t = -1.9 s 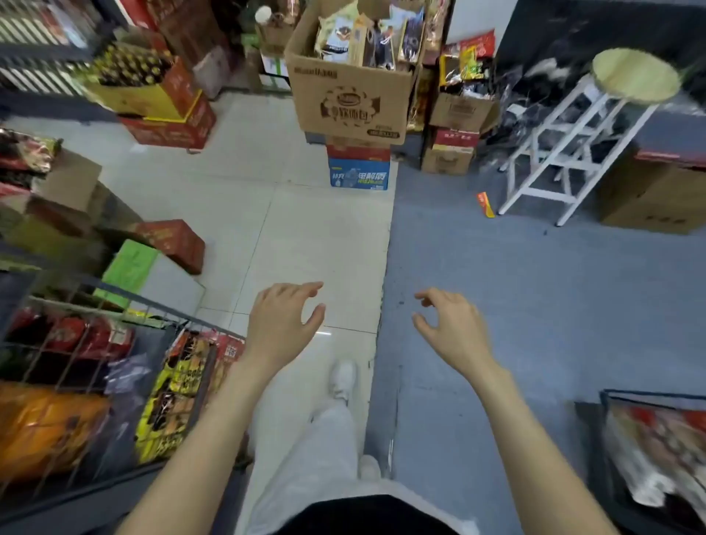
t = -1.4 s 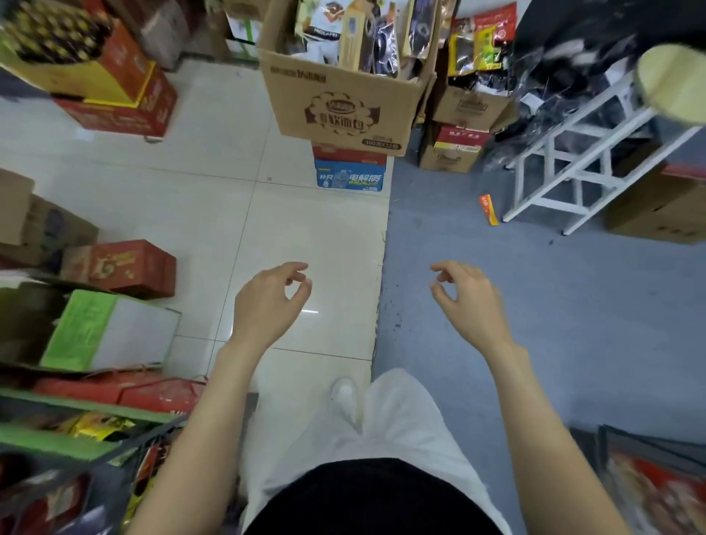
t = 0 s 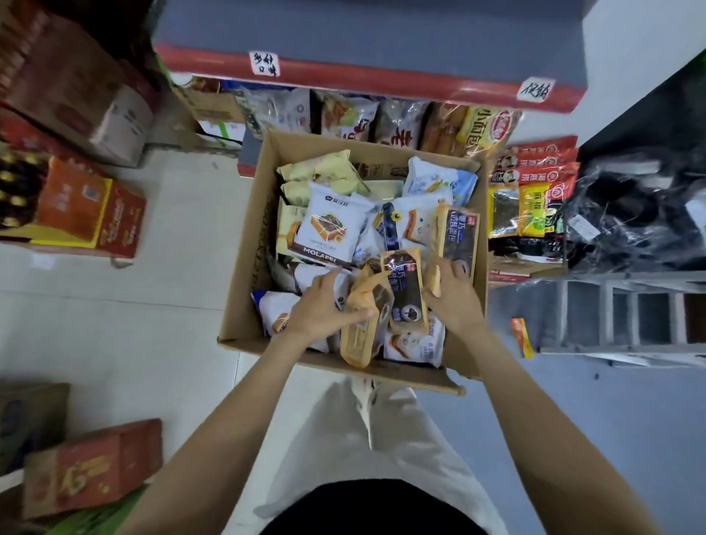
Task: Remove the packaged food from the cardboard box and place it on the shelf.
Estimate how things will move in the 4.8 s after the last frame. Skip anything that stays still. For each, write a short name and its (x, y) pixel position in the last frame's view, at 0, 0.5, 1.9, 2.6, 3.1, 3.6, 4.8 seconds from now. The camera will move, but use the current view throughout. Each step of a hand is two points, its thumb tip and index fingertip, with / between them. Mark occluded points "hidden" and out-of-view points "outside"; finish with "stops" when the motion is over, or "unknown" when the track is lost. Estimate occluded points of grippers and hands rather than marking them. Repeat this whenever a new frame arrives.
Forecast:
dark chocolate bread pack with tan edges: (371, 303) (353, 307) (336, 104) hidden hidden hidden hidden
dark chocolate bread pack with tan edges: (404, 290) (402, 290) (499, 127) hidden hidden hidden hidden
left hand: (374, 309)/(340, 265) (360, 299)/(327, 277) (363, 94)/(313, 55) unknown
right hand: (425, 289)/(433, 259) (397, 283)/(413, 234) (514, 101)/(540, 60) unknown

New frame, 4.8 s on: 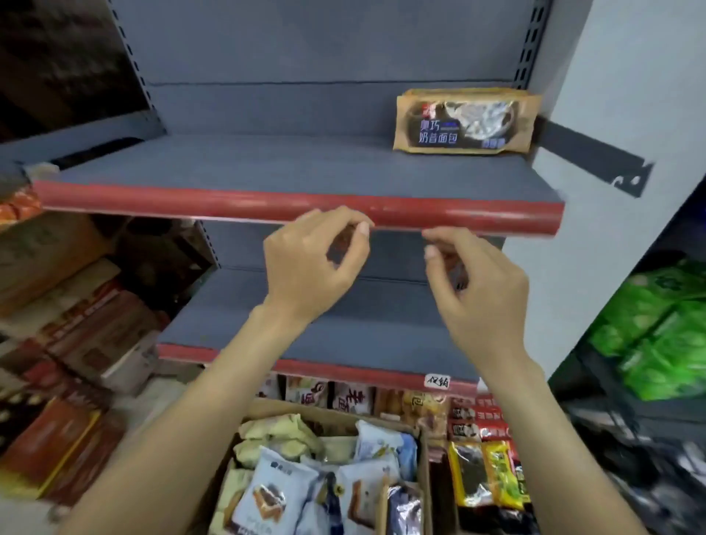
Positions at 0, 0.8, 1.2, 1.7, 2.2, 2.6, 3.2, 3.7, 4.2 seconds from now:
dark chocolate bread pack with tan edges: outside outside outside outside outside (269, 534) (254, 407) (260, 231) (293, 127)
dark chocolate bread pack with tan edges: hidden (398, 530) outside (387, 527) outside outside (367, 441) (433, 243) (474, 84)
left hand: (357, 214)/(366, 224) outside outside outside (289, 531)/outside (258, 511)/(258, 511) (271, 424)/(248, 393) (288, 190)/(285, 170) (321, 96)/(305, 58)
right hand: (434, 243)/(424, 233) outside/(411, 522) (402, 515)/(374, 504) (400, 526)/(393, 446) outside/(397, 520) outside/(373, 498) (410, 466)/(398, 418) (458, 249)/(466, 218) (480, 88)/(502, 35)

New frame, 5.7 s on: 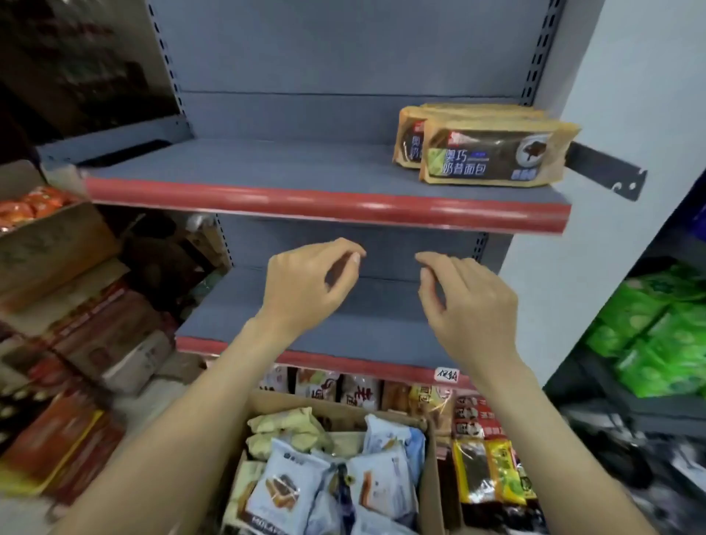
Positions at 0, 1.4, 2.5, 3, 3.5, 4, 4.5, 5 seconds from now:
white blueberry toast packet: (381, 482) (380, 478) (351, 468) (258, 455) (164, 287) (207, 88) (304, 68) (333, 86)
white blueberry toast packet: (381, 524) (381, 524) outside (346, 531) (271, 338) (287, 126) (345, 83) (361, 92)
left hand: (352, 249)/(360, 253) (306, 473)/(303, 437) (338, 477)/(334, 439) (250, 471)/(236, 432) (148, 306)/(115, 258) (199, 85)/(175, 37) (307, 84)/(280, 38) (344, 99)/(338, 97)
right hand: (431, 263)/(422, 256) (373, 489)/(406, 469) outside (365, 528)/(384, 510) (319, 298)/(325, 290) (317, 84)/(324, 73) (380, 72)/(403, 28) (393, 80)/(397, 44)

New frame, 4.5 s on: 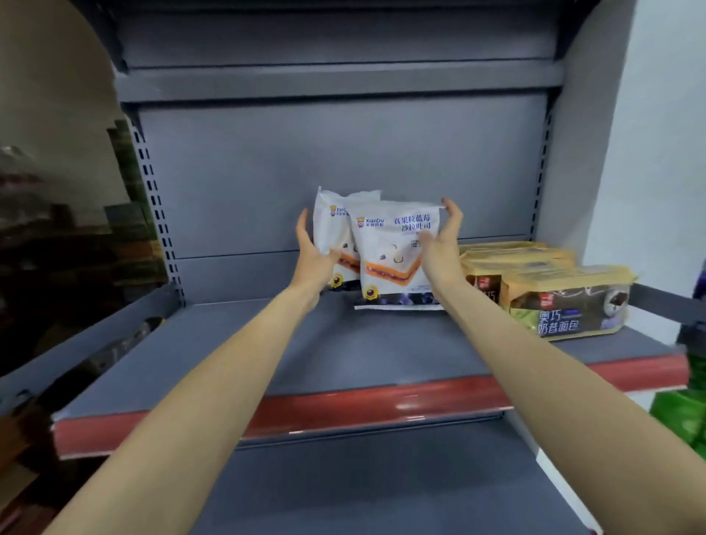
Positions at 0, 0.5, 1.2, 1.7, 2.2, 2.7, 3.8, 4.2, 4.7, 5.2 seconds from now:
white blueberry toast packet: (339, 239) (358, 248) (382, 297) stops
white blueberry toast packet: (395, 254) (400, 256) (432, 285) stops
white blueberry toast packet: outside outside outside outside outside outside outside outside outside (520, 427)
blue and white toast packet: outside outside outside outside outside outside outside outside outside (324, 452)
left hand: (341, 253)/(306, 213) (372, 259)/(356, 253) (398, 332)/(406, 329) outside outside outside outside outside outside (287, 402)/(267, 389)
right hand: (426, 240)/(441, 202) (425, 240)/(422, 210) (441, 363)/(422, 339) outside outside outside outside outside outside (558, 373)/(578, 342)

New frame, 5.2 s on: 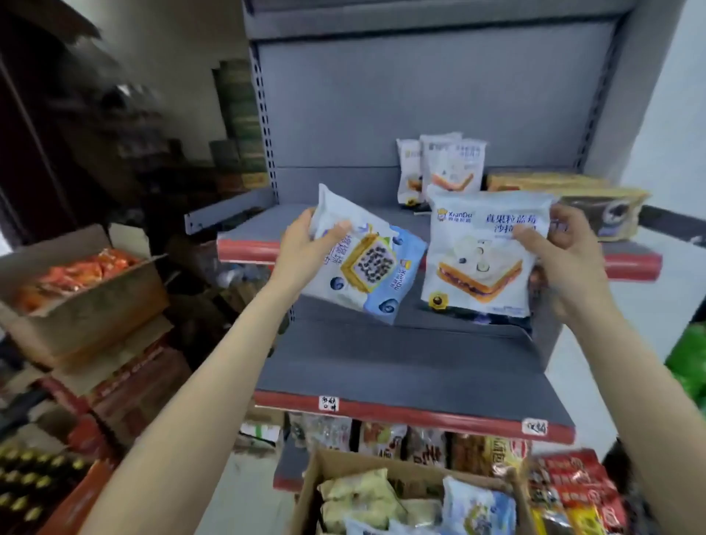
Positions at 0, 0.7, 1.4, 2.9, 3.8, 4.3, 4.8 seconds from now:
white blueberry toast packet: (483, 256) (440, 172) (481, 154) stops
blue and white toast packet: (364, 257) (392, 179) (450, 173) hidden hidden hidden hidden
blue and white toast packet: outside outside outside outside outside outside (421, 458)
blue and white toast packet: (479, 509) (479, 509) (479, 509) (479, 509) (465, 507) (471, 525) (516, 493)
left hand: (347, 221)/(336, 222) (382, 134)/(370, 137) (467, 136)/(465, 113) (435, 421)/(434, 420) outside/(434, 516) outside/(432, 525) (413, 469)/(404, 448)
right hand: (514, 225)/(534, 207) (461, 146)/(480, 139) (457, 186)/(488, 147) (486, 480)/(480, 459) (486, 515)/(484, 490) outside/(484, 498) (531, 516)/(543, 501)

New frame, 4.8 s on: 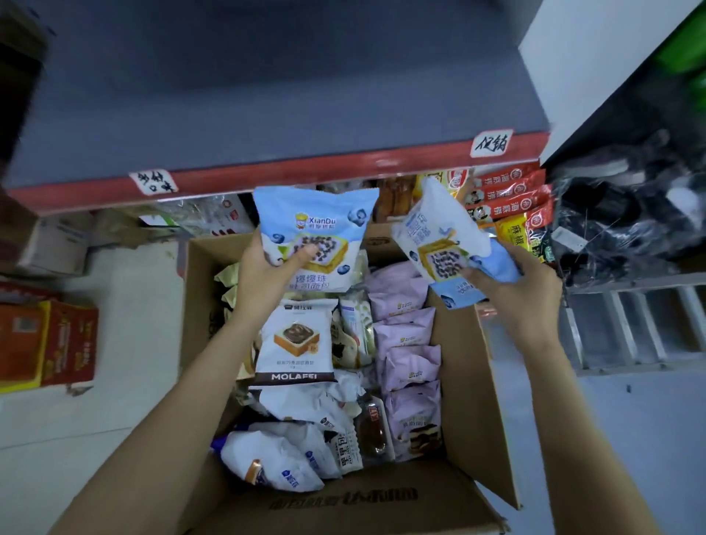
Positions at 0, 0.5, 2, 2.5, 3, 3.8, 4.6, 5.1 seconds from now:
blue and white toast packet: (314, 236) outside hidden hidden hidden hidden hidden hidden
blue and white toast packet: (450, 246) (379, 202) hidden hidden hidden hidden hidden hidden
white Molafei toast packet: (296, 342) (296, 342) (296, 342) (296, 342) (296, 342) (315, 332) (403, 351) (360, 345)
white Molafei toast packet: (306, 404) (306, 404) (306, 404) (306, 404) (306, 404) (300, 402) (281, 350) (176, 327)
left hand: (311, 248)/(296, 224) (17, 111)/outside unknown
right hand: (466, 266)/(483, 245) (407, 128)/(444, 149) unknown

